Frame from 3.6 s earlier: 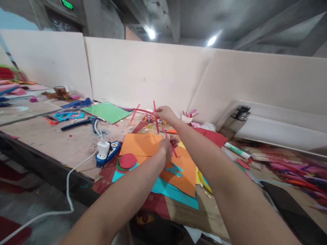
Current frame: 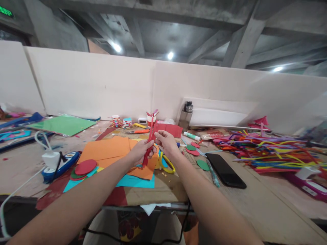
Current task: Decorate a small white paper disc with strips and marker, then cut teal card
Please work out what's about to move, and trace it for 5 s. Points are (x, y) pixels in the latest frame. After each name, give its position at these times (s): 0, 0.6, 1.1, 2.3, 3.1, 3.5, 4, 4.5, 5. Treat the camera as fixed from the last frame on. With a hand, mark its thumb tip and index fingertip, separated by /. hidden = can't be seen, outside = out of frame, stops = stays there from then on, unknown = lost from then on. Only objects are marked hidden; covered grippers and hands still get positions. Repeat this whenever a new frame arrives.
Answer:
bunch of red paper strips: (150, 142) (149, 146) (149, 146) (147, 148) (146, 151) (147, 149) (147, 150) (147, 149) (147, 147)

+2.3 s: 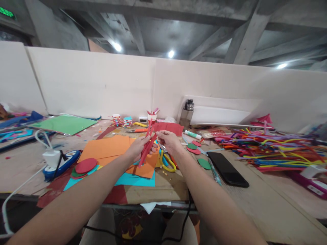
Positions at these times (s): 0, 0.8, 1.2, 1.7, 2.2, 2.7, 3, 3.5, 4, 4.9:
left hand: (151, 136)/(155, 142) (154, 136)/(156, 141) (155, 136)/(154, 143) (156, 137)/(155, 144) (156, 137)/(153, 144) (155, 137)/(154, 145) (155, 136)/(155, 145) (156, 139)/(157, 150) (156, 140)/(161, 148) (156, 139)/(157, 139)

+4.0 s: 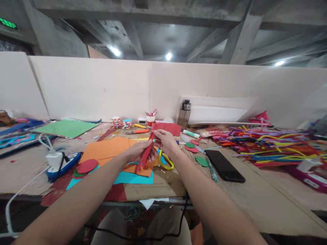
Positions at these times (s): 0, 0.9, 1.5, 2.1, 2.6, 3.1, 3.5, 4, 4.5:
bunch of red paper strips: (147, 150) (147, 149) (145, 150) (143, 152) (143, 152) (161, 130) (159, 126) (162, 123) (182, 116)
left hand: (154, 139)/(159, 147) (153, 139)/(155, 139) (153, 139)/(154, 142) (154, 138)/(151, 143) (153, 140)/(152, 145) (150, 139)/(150, 143) (146, 132)/(154, 145) (150, 139)/(151, 144) (144, 137)/(142, 139)
right hand: (153, 131)/(154, 133) (153, 132)/(154, 134) (152, 133)/(153, 136) (150, 133)/(148, 137) (151, 132)/(151, 135) (168, 123)/(167, 126) (158, 127)/(156, 127) (163, 123)/(160, 123) (182, 116)/(179, 117)

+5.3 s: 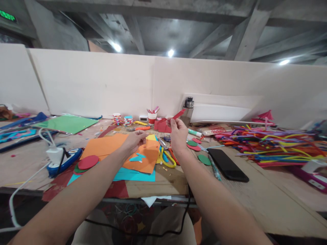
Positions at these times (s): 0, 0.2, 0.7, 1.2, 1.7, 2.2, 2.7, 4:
bunch of red paper strips: (174, 118) (173, 118) (171, 119) (170, 119) (170, 119) stops
left hand: (150, 134)/(145, 136) (150, 135)/(147, 136) (149, 132)/(145, 134) (146, 135)/(143, 128) (147, 135)/(144, 129) (144, 131)/(142, 130) (146, 133)/(143, 129) (146, 136)/(143, 129)
right hand: (172, 118)/(169, 119) (171, 119)/(168, 120) (169, 120)/(166, 120) (168, 121)/(164, 122) (167, 121)/(164, 123) (167, 121)/(163, 123) stops

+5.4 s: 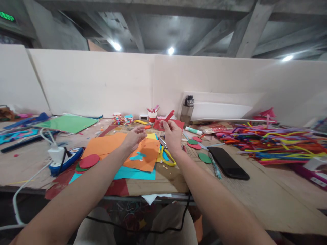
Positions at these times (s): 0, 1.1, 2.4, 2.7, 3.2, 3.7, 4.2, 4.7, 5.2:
bunch of red paper strips: (167, 119) (167, 119) (139, 133) (141, 137) (144, 150) (144, 148) (144, 151) stops
left hand: (148, 135)/(145, 127) (147, 134)/(145, 126) (140, 127)/(146, 126) (147, 129)/(147, 131) (154, 133)/(155, 138) (154, 134)/(156, 137) (154, 133)/(157, 139) (155, 133)/(155, 141) (155, 133)/(155, 141)
right hand: (164, 121)/(161, 124) (165, 121)/(161, 123) (144, 145)/(138, 143) (151, 131)/(148, 129) (153, 130)/(155, 134) (156, 127)/(157, 130) (152, 130)/(155, 130) (153, 129)/(153, 123) (152, 129)/(151, 124)

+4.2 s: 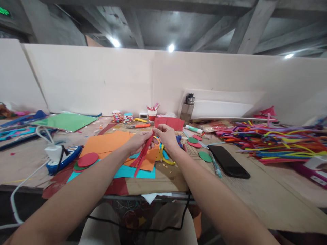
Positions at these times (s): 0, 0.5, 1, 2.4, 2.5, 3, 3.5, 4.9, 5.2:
bunch of red paper strips: (144, 150) (145, 150) (145, 150) (140, 139) (140, 140) (139, 140) (139, 141) (151, 134) (149, 133)
left hand: (155, 132)/(157, 137) (155, 131)/(155, 139) (155, 131)/(155, 140) (132, 117)/(136, 118) (132, 118)/(136, 118) (130, 118)/(133, 120) (131, 119)/(133, 121) (151, 128)/(150, 138) (151, 127)/(150, 137)
right hand: (152, 128)/(156, 129) (153, 128)/(153, 121) (152, 128)/(151, 122) (143, 137)/(145, 142) (143, 138)/(145, 142) (143, 139)/(142, 142) (144, 144)/(135, 139) (148, 133)/(154, 134) (148, 133)/(149, 135)

